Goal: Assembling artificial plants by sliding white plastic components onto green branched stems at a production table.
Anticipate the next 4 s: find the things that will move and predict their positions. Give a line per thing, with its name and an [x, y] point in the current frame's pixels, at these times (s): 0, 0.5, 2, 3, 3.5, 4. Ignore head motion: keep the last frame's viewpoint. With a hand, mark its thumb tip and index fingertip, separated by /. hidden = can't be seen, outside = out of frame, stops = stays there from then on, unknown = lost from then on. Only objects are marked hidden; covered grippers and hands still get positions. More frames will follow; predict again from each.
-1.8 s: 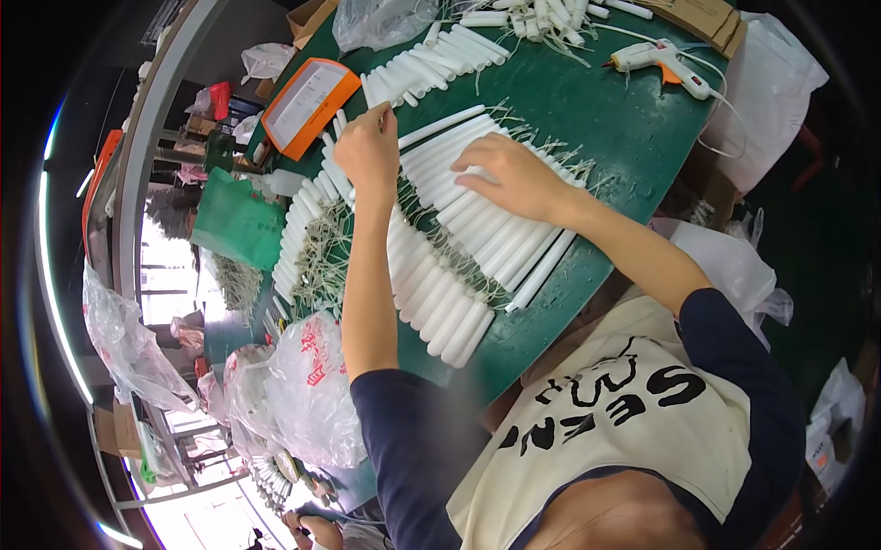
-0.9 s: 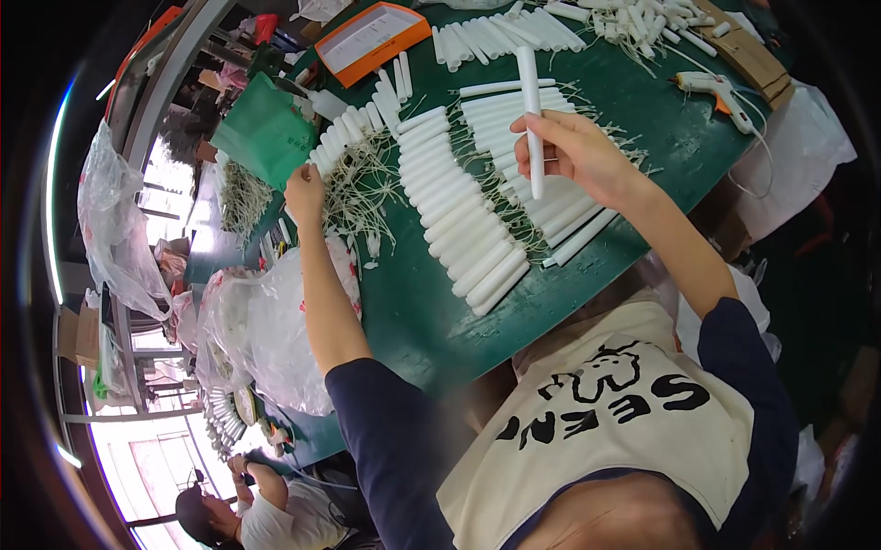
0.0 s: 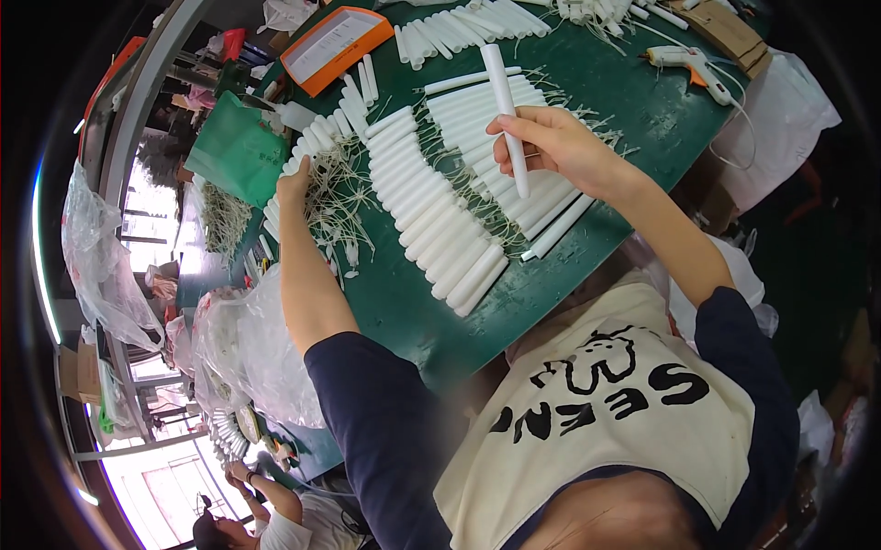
long white tapered plastic tube: [507, 120] hidden [448, 124] [547, 83] [544, 73] [537, 75]
short white plastic tube: hidden [281, 148] [285, 105] [344, 174] [351, 175] [285, 162]
thin wire with green end: hidden hidden [371, 145] [540, 112] [552, 120] [542, 125]
left hand: [307, 154]/[294, 178] [282, 151]/[286, 165] [300, 125]/[345, 105] [407, 191]/[404, 180] [348, 180]/[352, 162] [288, 160]/[281, 148]

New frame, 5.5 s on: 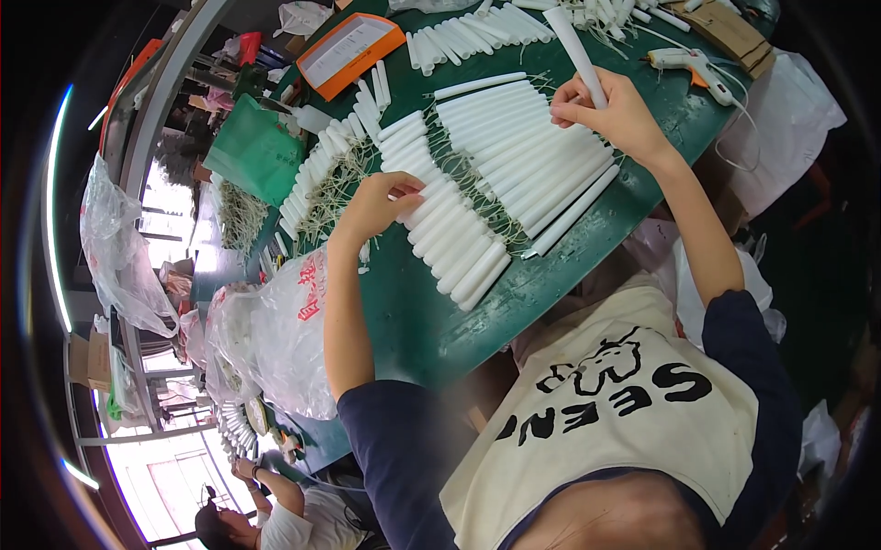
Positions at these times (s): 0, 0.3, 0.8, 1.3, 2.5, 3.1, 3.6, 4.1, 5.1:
long white tapered plastic tube: [578, 58] [582, 59] [592, 56] [582, 94] [516, 133] [500, 133] [493, 137] stops
left hand: [418, 196]/[419, 187] [446, 163]/[443, 148] [500, 126]/[499, 120] [465, 114]/[463, 111] [458, 155]/[463, 150] [446, 152]/[444, 145] [443, 154]/[437, 136] [437, 155]/[425, 139] [438, 156]/[438, 134]
right hand: [555, 106]/[570, 100] [559, 106]/[575, 102] [575, 96]/[593, 101] [588, 107]/[595, 102] [525, 135]/[526, 122] [514, 135]/[509, 121] [500, 136]/[499, 126] [494, 140]/[492, 127] [495, 138]/[486, 128]

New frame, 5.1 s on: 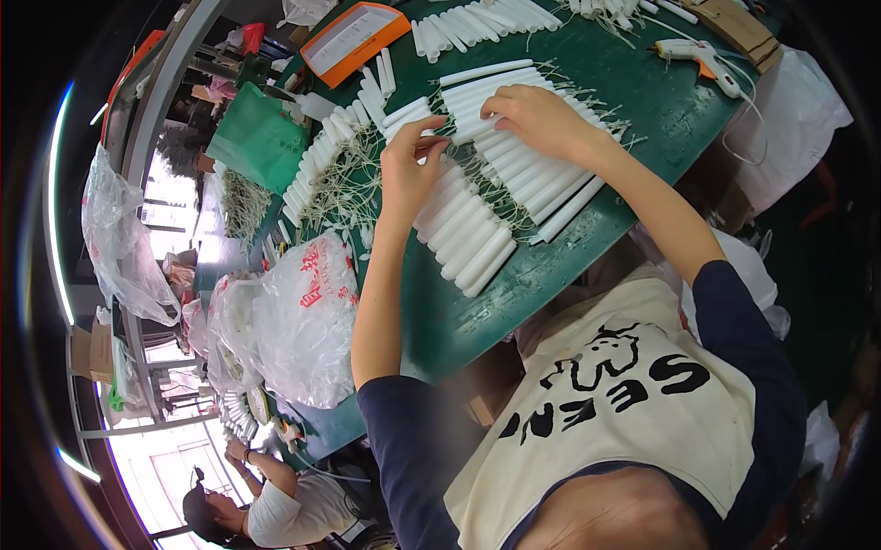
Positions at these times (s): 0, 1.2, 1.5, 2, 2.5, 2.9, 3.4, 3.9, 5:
long white tapered plastic tube: hidden hidden hidden [401, 57] [470, 112] [485, 118] [513, 66] [523, 73] [564, 43]
short white plastic tube: hidden hidden hidden hidden hidden hidden [280, 124] [372, 111] hidden
thin wire with green end: hidden hidden hidden hidden hidden hidden [313, 70] [501, 105] hidden
left hand: [443, 142]/[443, 119] [445, 70]/[442, 54] [435, 68]/[434, 58] [392, 64]/[384, 57] [370, 131]/[367, 121] [319, 165]/[299, 182] [267, 151]/[272, 158] [355, 136]/[363, 129] [392, 212]/[396, 182]
right hand: [501, 124]/[492, 114] [503, 136]/[500, 130] [500, 142]/[500, 136] [507, 130]/[500, 114] [499, 117]/[495, 102] [512, 124]/[506, 109] [514, 103]/[509, 86] [513, 152]/[545, 118] [553, 81]/[577, 85]

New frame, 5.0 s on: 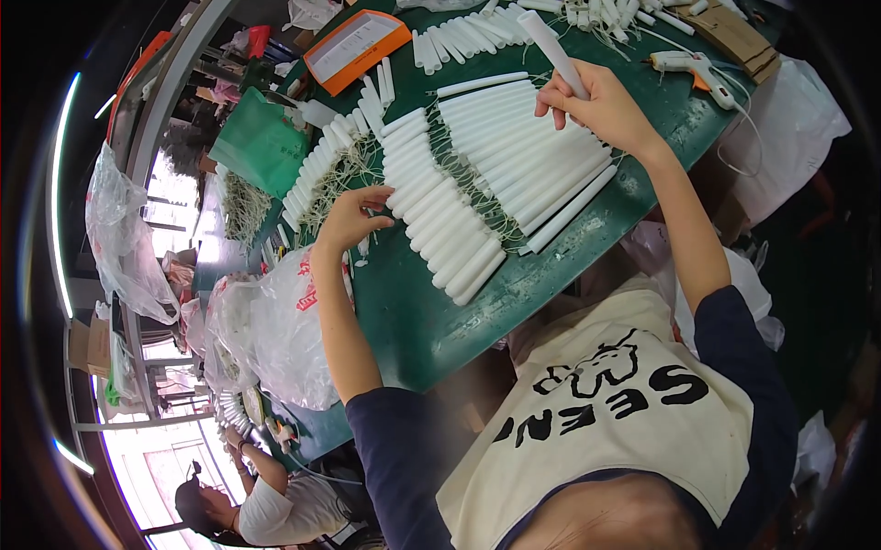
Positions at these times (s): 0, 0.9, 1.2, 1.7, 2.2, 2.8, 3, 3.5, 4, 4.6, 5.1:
long white tapered plastic tube: [556, 56] [556, 72] [557, 97] [549, 84] [568, 70] [570, 86] [567, 90] [575, 77] [567, 82] [534, 110] [526, 135]
thin wire with green end: hidden hidden hidden [530, 105] [440, 90] [386, 55] [364, 58] [459, 75] hidden hidden hidden
left hand: [388, 219]/[393, 190] [466, 150]/[460, 121] [541, 131]/[535, 108] [508, 110]/[506, 101] [437, 70]/[441, 71] [379, 61]/[384, 61] [361, 64]/[367, 64] [448, 71]/[450, 69] unknown
right hand: [544, 94]/[568, 98] [560, 89]/[561, 89] [571, 99]/[569, 97] [550, 105]/[570, 93] [565, 88]/[590, 84] [568, 101]/[586, 94] [567, 104]/[584, 95] [574, 91]/[582, 77] [573, 97]/[576, 81] [564, 119]/[561, 98] [549, 134]/[548, 114]

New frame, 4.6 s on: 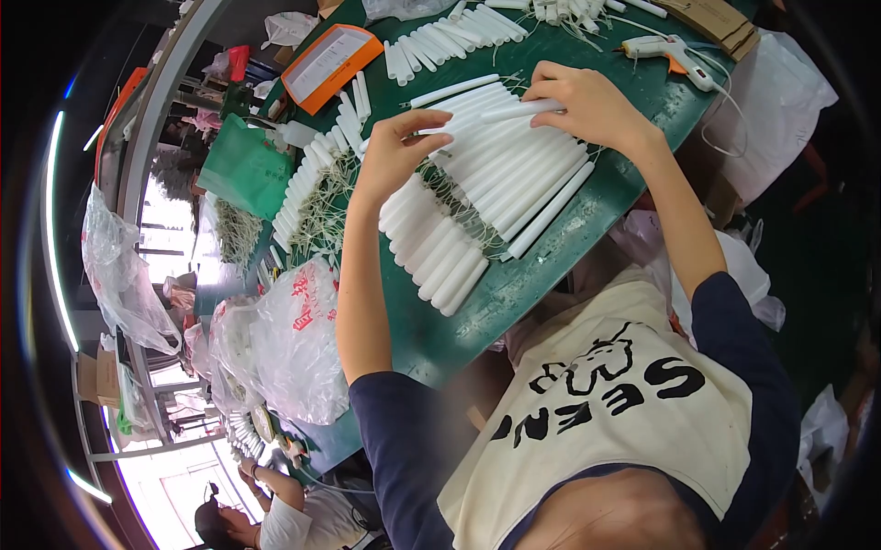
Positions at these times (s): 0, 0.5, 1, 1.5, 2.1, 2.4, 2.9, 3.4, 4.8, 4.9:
long white tapered plastic tube: [507, 113] [501, 139] [487, 138] [474, 138] [469, 136] [465, 139] [462, 140] [462, 141] hidden hidden
left hand: [450, 135]/[450, 118] [445, 158]/[451, 146] [435, 155]/[431, 147] [426, 156]/[425, 148] [421, 159]/[418, 150] [420, 157]/[418, 149] [413, 160]/[415, 147] [416, 162]/[416, 149] [394, 171]/[394, 165] [386, 157]/[386, 154]
right hand: [538, 119]/[533, 98] [523, 136]/[521, 116] [512, 137]/[505, 118] [493, 133]/[486, 117] [484, 132]/[481, 120] [479, 140]/[474, 124] [473, 141]/[470, 126] stops

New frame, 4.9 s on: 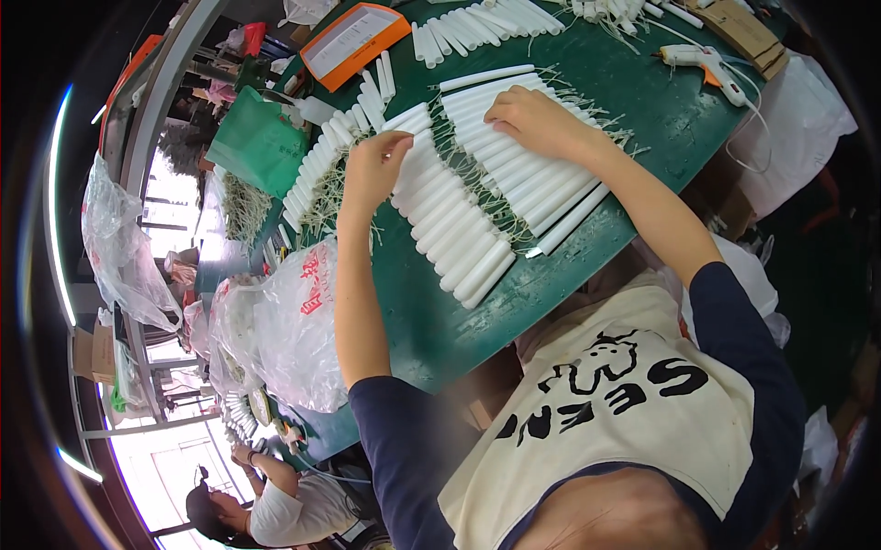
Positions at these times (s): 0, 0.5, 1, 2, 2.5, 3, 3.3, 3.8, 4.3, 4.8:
left hand: [410, 140]/[411, 137] [460, 65]/[457, 56] [453, 57]/[447, 59] [469, 85]/[463, 75] [481, 92]/[472, 84] [412, 106]/[408, 110] [413, 106]/[411, 105] [471, 89]/[469, 82] [422, 96]/[416, 85] [296, 207]/[289, 219]
right hand: [498, 126]/[493, 118] [499, 135]/[495, 127] [496, 133]/[497, 127] [549, 63]/[540, 75] [547, 62]/[537, 75] [540, 66]/[531, 79] stops

